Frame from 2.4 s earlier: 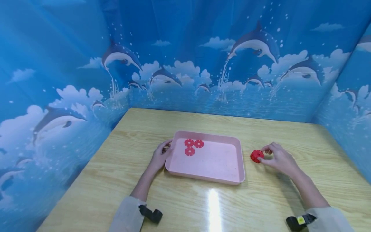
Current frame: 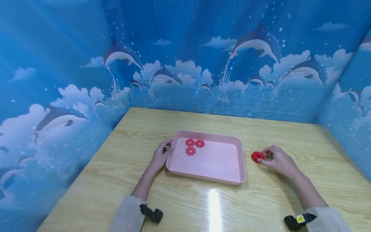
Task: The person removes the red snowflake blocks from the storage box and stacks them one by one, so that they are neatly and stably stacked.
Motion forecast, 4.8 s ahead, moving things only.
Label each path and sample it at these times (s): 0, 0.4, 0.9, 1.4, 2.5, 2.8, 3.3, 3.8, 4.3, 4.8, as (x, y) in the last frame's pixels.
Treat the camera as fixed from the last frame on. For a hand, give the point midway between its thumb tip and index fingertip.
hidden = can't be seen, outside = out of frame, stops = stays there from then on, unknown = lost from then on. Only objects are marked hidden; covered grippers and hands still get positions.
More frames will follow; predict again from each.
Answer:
red snowflake block: (191, 151) (191, 151) (191, 151) (191, 151) (191, 151) (191, 151) (201, 150) (215, 149) (231, 147) (246, 147)
right hand: (260, 157) (261, 149) (232, 142) (202, 145) (192, 152) (192, 153) (201, 152) (216, 151) (233, 150) (249, 150)

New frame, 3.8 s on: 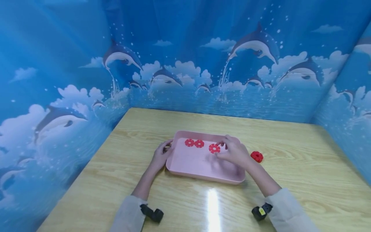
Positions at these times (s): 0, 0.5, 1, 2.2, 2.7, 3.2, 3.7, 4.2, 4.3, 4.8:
red snowflake block: (214, 149) (230, 147) (245, 147) (259, 152) (259, 154) stops
right hand: (216, 150) (233, 149) (248, 149) (261, 154) (261, 156) stops

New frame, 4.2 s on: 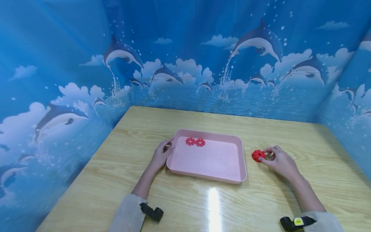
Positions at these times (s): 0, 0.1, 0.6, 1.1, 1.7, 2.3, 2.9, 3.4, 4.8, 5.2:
red snowflake block: (200, 142) (200, 142) (200, 142) (200, 142) (200, 142) (200, 142) (200, 142) (200, 142) (230, 141) (246, 143)
right hand: (262, 156) (262, 156) (262, 156) (262, 155) (253, 140) (210, 140) (201, 143) (201, 143) (234, 145) (249, 146)

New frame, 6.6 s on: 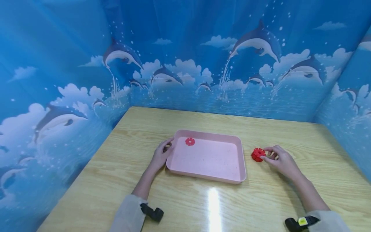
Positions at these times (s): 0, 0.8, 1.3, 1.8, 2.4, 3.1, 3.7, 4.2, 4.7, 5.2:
right hand: (263, 154) (263, 155) (262, 155) (262, 155) (262, 154) (262, 154) (264, 148) (235, 137) (196, 141) (192, 142)

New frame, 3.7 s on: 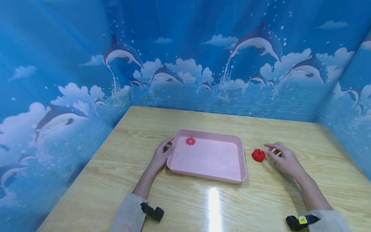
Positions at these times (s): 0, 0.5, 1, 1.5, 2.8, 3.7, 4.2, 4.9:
red snowflake block: (191, 141) (191, 141) (191, 141) (191, 141) (196, 142) (230, 140) (251, 140) (261, 148)
right hand: (264, 148) (236, 136) (197, 140) (192, 142) (198, 143) (233, 142) (255, 143) (265, 149)

